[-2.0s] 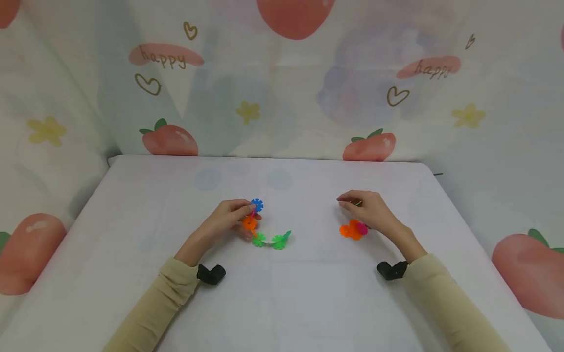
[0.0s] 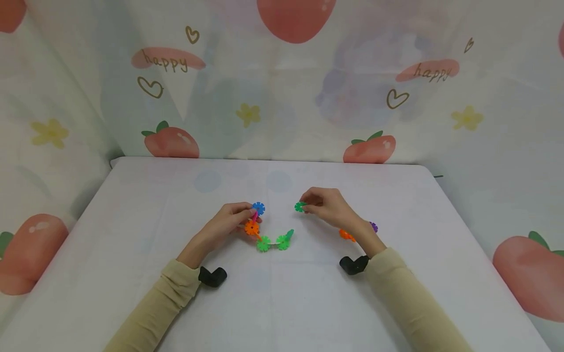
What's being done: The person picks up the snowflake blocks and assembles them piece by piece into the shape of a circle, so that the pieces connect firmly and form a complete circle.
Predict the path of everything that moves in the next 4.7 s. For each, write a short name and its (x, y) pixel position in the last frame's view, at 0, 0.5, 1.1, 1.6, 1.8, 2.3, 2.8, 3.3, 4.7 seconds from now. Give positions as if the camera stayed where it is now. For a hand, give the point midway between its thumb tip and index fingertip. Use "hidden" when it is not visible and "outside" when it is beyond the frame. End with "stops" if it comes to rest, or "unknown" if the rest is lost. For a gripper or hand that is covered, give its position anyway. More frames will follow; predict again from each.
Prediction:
green snowflake block: (300, 206) (275, 205) (265, 207) (262, 207) (258, 204) (258, 206) (257, 206) (258, 208) (260, 210)
orange snowflake block: (345, 234) (345, 234) (345, 234) (345, 234) (345, 234) (346, 232) (338, 228) (323, 214) (268, 206)
right hand: (311, 206) (288, 206) (277, 207) (301, 205) (320, 210) (355, 231) (349, 226) (330, 213) (278, 203)

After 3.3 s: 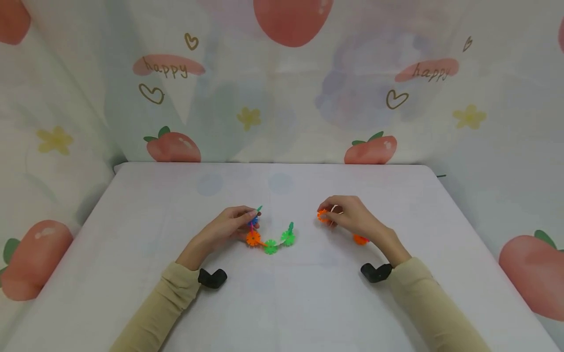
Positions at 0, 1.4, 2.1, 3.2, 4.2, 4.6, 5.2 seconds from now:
orange snowflake block: (323, 216) (268, 208) (268, 209) (268, 212) (258, 207) stops
right hand: (331, 215) (278, 205) (275, 207) (275, 208) (321, 215) (356, 227) (360, 233)

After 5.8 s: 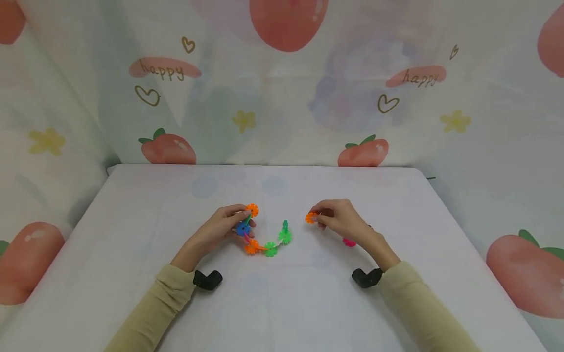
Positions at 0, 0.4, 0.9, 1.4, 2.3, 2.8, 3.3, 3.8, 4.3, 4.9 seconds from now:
multicolored snowflake block chain: (253, 247) (253, 249) (253, 249) (254, 251) (261, 248) stops
orange snowflake block: (311, 217) (287, 211) (266, 209) (262, 211) (257, 207) stops
pink snowflake block: (349, 242) (349, 242) (349, 242) (349, 242) (349, 242) (350, 238) (327, 228) (300, 210) (273, 203) (260, 201)
right hand: (321, 217) (297, 211) (278, 211) (272, 210) (338, 221) (358, 239) (339, 228) (311, 210) (288, 204) (274, 201)

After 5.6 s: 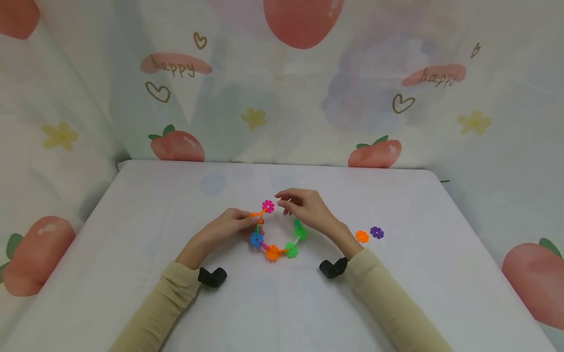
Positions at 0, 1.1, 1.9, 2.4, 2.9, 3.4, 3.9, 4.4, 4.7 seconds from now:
green snowflake block: (257, 230) (253, 240) (254, 243) (254, 244) (255, 243) (256, 242) (256, 244) (251, 241) (250, 247)
orange snowflake block: (256, 216) (251, 229) (251, 232) (251, 234) (252, 232) (253, 232) (254, 233) (249, 231) (245, 237)
orange snowflake block: (262, 212) (257, 220) (256, 223) (256, 224) (257, 223) (258, 223) (258, 224) (253, 221) (249, 228)
pink snowflake block: (268, 206) (261, 212) (260, 215) (260, 215) (261, 214) (262, 214) (262, 216) (257, 213) (254, 220)
orange snowflake block: (362, 237) (363, 235) (337, 224) (309, 210) (283, 210) (272, 210) (272, 212) (267, 209) (262, 214)
right hand: (288, 201) (372, 231) (349, 225) (320, 212) (295, 211) (284, 212) (283, 213) (292, 205) (322, 208)

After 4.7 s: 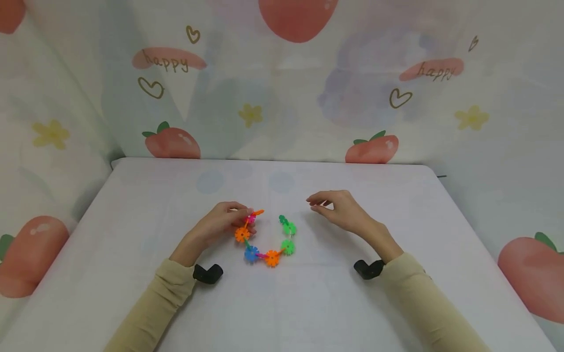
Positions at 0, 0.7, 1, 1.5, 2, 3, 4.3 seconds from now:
purple snowflake block: (374, 228) (374, 227) (374, 226) (367, 227) (334, 215) (272, 211) (262, 212)
right hand: (319, 205) (368, 218) (380, 224) (375, 227) (344, 215) (284, 212) (289, 226)

